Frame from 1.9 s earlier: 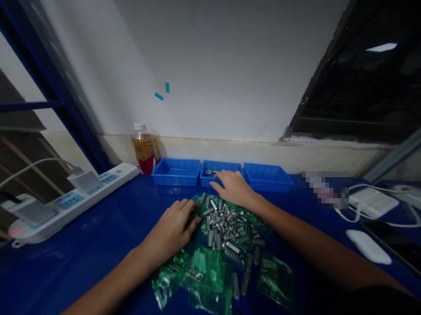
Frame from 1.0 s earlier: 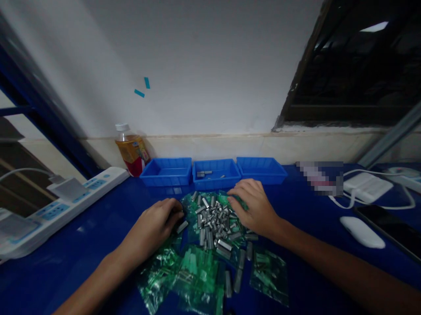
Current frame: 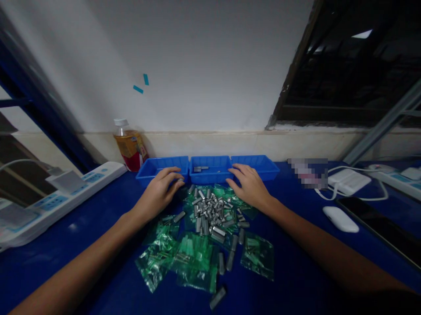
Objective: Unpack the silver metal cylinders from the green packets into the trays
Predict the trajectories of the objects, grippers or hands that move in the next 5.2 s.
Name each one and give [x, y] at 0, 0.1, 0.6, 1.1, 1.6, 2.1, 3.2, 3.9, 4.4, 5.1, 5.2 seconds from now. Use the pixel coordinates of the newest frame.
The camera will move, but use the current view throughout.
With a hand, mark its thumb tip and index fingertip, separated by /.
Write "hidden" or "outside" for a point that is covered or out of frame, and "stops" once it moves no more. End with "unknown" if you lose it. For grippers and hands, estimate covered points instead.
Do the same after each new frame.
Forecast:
silver metal cylinder: [180, 181] [181, 182] [207, 220] [209, 218] [215, 164] hidden hidden hidden hidden hidden hidden
left hand: [183, 183]/[184, 181] [183, 185]/[185, 182] [208, 222]/[209, 205] [206, 220]/[208, 221] [192, 191]/[191, 189] [185, 199]/[186, 198] [197, 209]/[200, 203] [195, 209]/[201, 205] [196, 214]/[202, 204] [194, 214]/[203, 209] [194, 213]/[202, 208]
right hand: [229, 180]/[229, 171] [231, 181]/[230, 172] [213, 227]/[209, 225] [212, 225]/[210, 218] [215, 166]/[217, 168] [208, 172]/[208, 165] [205, 203]/[203, 205] [203, 211]/[203, 208] [207, 207]/[205, 213] [204, 213]/[205, 216] [204, 213]/[204, 210]

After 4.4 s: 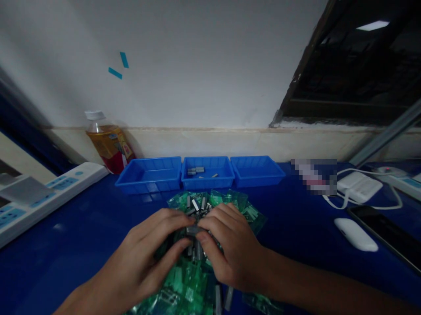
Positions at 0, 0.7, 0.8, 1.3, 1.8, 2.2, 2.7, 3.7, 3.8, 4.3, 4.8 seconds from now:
silver metal cylinder: [195, 230] [192, 237] [193, 235] [208, 179] hidden hidden hidden hidden hidden hidden hidden
silver metal cylinder: hidden hidden hidden hidden [182, 208] [182, 209] [194, 225] [197, 213] [214, 170] [217, 168] [217, 168]
left hand: [185, 240]/[194, 227] [183, 243]/[195, 236] [183, 241]/[193, 235] [188, 214]/[194, 200] [179, 212]/[182, 211] [180, 214]/[183, 212] [188, 222]/[190, 230] [188, 227]/[191, 227] [188, 226]/[192, 211] [180, 221]/[191, 217] [195, 244]/[202, 236]
right hand: [200, 233]/[198, 237] [196, 242]/[198, 241] [196, 241]/[196, 235] [208, 183]/[209, 182] [213, 169]/[211, 166] [207, 167]/[208, 165] [194, 234]/[194, 225] [202, 215]/[201, 213] [213, 179]/[214, 179] [221, 184]/[223, 177] [216, 258]/[209, 249]

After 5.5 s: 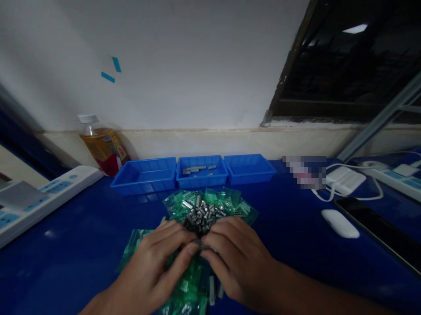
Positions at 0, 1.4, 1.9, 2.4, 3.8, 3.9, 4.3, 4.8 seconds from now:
silver metal cylinder: [199, 244] [204, 251] [207, 247] [205, 236] [197, 213] [207, 177] hidden hidden
left hand: [193, 242]/[198, 250] [193, 250]/[199, 248] [197, 248]/[198, 247] [196, 244]/[198, 240] [190, 233]/[192, 220] [185, 230]/[185, 214] [171, 224]/[172, 222] [212, 230]/[211, 210]
right hand: [208, 252]/[203, 248] [208, 255]/[207, 251] [207, 256]/[205, 246] [210, 248]/[208, 240] [206, 210]/[205, 205] [208, 181]/[209, 180] [204, 162]/[208, 157] [220, 239]/[219, 232]

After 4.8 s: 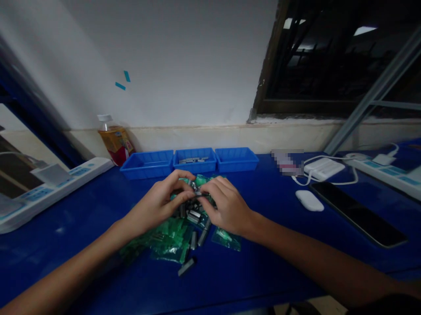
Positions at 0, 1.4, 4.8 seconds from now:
silver metal cylinder: [199, 193] [194, 195] [169, 188]
left hand: [192, 192]/[193, 181] [192, 201]/[194, 196] [169, 192]/[171, 188]

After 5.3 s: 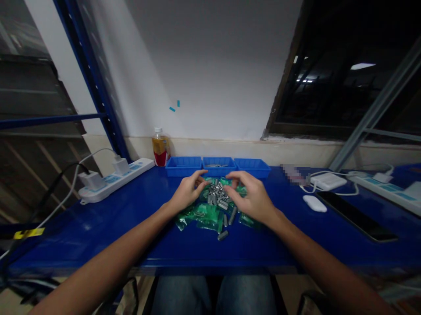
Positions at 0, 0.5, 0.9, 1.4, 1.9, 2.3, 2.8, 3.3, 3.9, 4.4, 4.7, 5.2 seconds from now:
silver metal cylinder: [203, 181] [216, 185] [226, 165] hidden hidden hidden hidden hidden hidden hidden hidden hidden
silver metal cylinder: hidden hidden hidden hidden hidden [208, 184] [214, 182] [213, 183] [216, 165] hidden hidden hidden
left hand: [208, 183]/[208, 173] [214, 186]/[214, 177] [210, 192]/[213, 191] [204, 191]/[206, 191] [204, 189]/[210, 184] [204, 185]/[206, 183] [212, 184]/[212, 185] [211, 182]/[211, 184] [204, 190]/[207, 191] [209, 179]/[210, 173] [215, 181]/[214, 178] [215, 183]/[214, 178]

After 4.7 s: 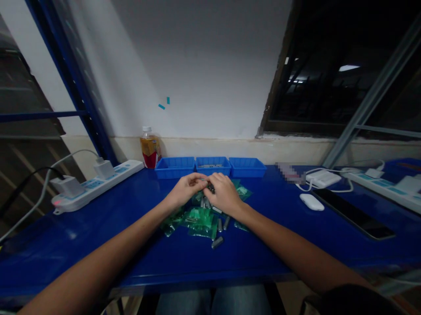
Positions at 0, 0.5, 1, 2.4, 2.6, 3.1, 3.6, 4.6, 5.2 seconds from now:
left hand: [207, 182]/[206, 178] [207, 184]/[206, 179] [203, 178]/[201, 188] [198, 173]/[201, 168] [198, 173]/[201, 169] [206, 183]/[211, 180] [214, 186]/[213, 178] [204, 190]/[204, 191] [208, 184]/[206, 181]
right hand: [204, 187]/[204, 185] [206, 177]/[207, 183] [206, 183]/[204, 180] [225, 171]/[225, 165] [226, 174]/[225, 169] [226, 182]/[221, 181] [215, 175]/[216, 180] [237, 166]/[238, 168] [221, 174]/[219, 174]

